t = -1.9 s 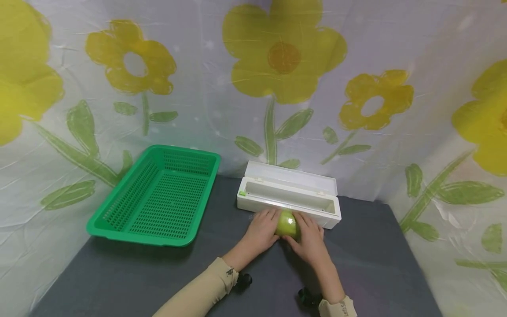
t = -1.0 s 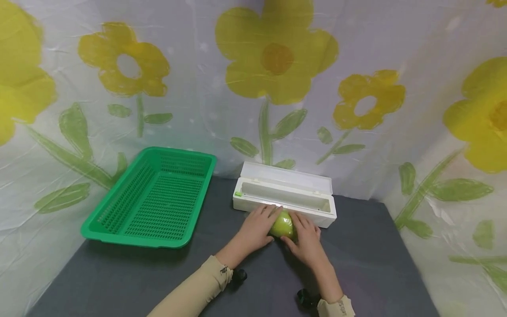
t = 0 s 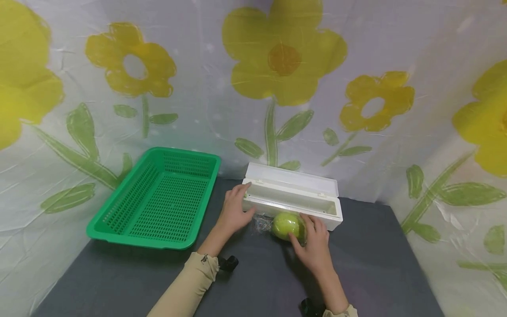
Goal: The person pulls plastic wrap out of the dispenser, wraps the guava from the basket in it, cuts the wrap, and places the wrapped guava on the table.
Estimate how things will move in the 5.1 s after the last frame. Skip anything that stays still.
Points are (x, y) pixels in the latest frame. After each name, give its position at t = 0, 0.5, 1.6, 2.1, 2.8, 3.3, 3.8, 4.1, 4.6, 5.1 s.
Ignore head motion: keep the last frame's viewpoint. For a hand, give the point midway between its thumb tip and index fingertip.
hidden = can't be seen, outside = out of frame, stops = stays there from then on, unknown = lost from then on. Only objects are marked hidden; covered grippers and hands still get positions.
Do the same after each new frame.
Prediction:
right hand: (290, 224) (287, 229) (252, 199) (242, 194) (239, 196) (243, 199) (248, 199) (253, 200) (263, 201) (270, 202)

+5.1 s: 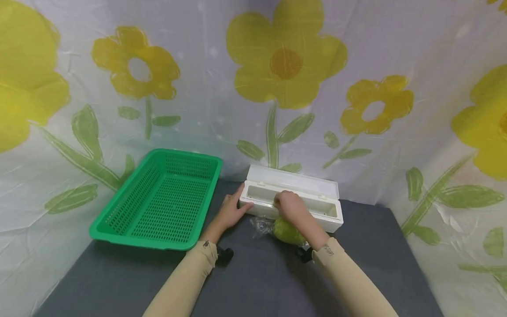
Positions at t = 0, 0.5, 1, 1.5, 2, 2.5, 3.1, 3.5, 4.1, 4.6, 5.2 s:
clear plastic wrap sheet: (277, 229) (277, 229) (277, 229) (277, 229) (277, 229) (277, 229) (277, 229) (277, 229) (277, 229) (288, 223) (292, 222)
left hand: (244, 193) (243, 193) (243, 193) (244, 193) (244, 193) (244, 193) (244, 192) (244, 192) (245, 194) (252, 200) (252, 202)
right hand: (271, 204) (284, 206) (290, 208) (305, 213) (310, 215) (313, 216) (328, 220) (332, 220) (335, 219) (318, 215) (317, 218)

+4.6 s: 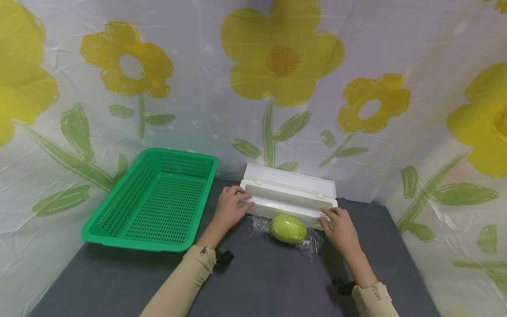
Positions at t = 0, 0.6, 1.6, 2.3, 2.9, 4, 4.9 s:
green guava: (288, 229) (288, 229) (286, 241) (286, 243) (286, 243) (284, 253) (285, 253)
clear plastic wrap sheet: (286, 226) (286, 226) (286, 233) (287, 238) (286, 242) (286, 252) (285, 252)
left hand: (248, 200) (249, 202) (249, 204) (250, 214) (248, 223) (244, 239) (238, 256)
right hand: (315, 214) (314, 217) (322, 225) (328, 231) (327, 238) (324, 258) (325, 274)

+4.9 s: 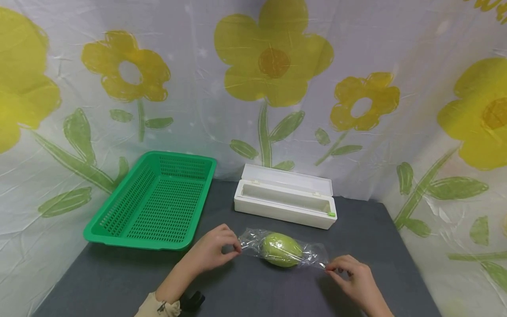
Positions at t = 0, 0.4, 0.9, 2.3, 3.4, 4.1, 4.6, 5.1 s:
green guava: (281, 249) (281, 249) (281, 259) (280, 255) (278, 255) (278, 257) (280, 258) (283, 260)
clear plastic wrap sheet: (282, 249) (282, 254) (281, 259) (283, 255) (278, 255) (277, 257) (280, 258) (283, 260)
left hand: (235, 253) (234, 258) (237, 261) (265, 247) (268, 255) (269, 253) (277, 259) (269, 259)
right hand: (321, 270) (319, 279) (308, 278) (303, 253) (274, 255) (274, 255) (273, 248) (278, 263)

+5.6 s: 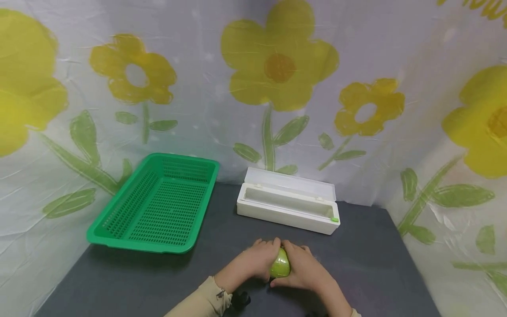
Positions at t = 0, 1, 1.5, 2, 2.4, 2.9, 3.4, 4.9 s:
green guava: (280, 263) (278, 264) (279, 264) (281, 268) (278, 269) (273, 272) stops
clear plastic wrap sheet: (280, 263) (280, 265) (283, 268) (283, 274) (279, 274) (274, 275) (273, 275) (272, 285)
left hand: (269, 261) (273, 256) (272, 256) (277, 253) (267, 252) (268, 258) (272, 254) (277, 252)
right hand: (269, 263) (275, 249) (278, 250) (282, 258) (279, 257) (274, 260) (272, 261) (276, 254)

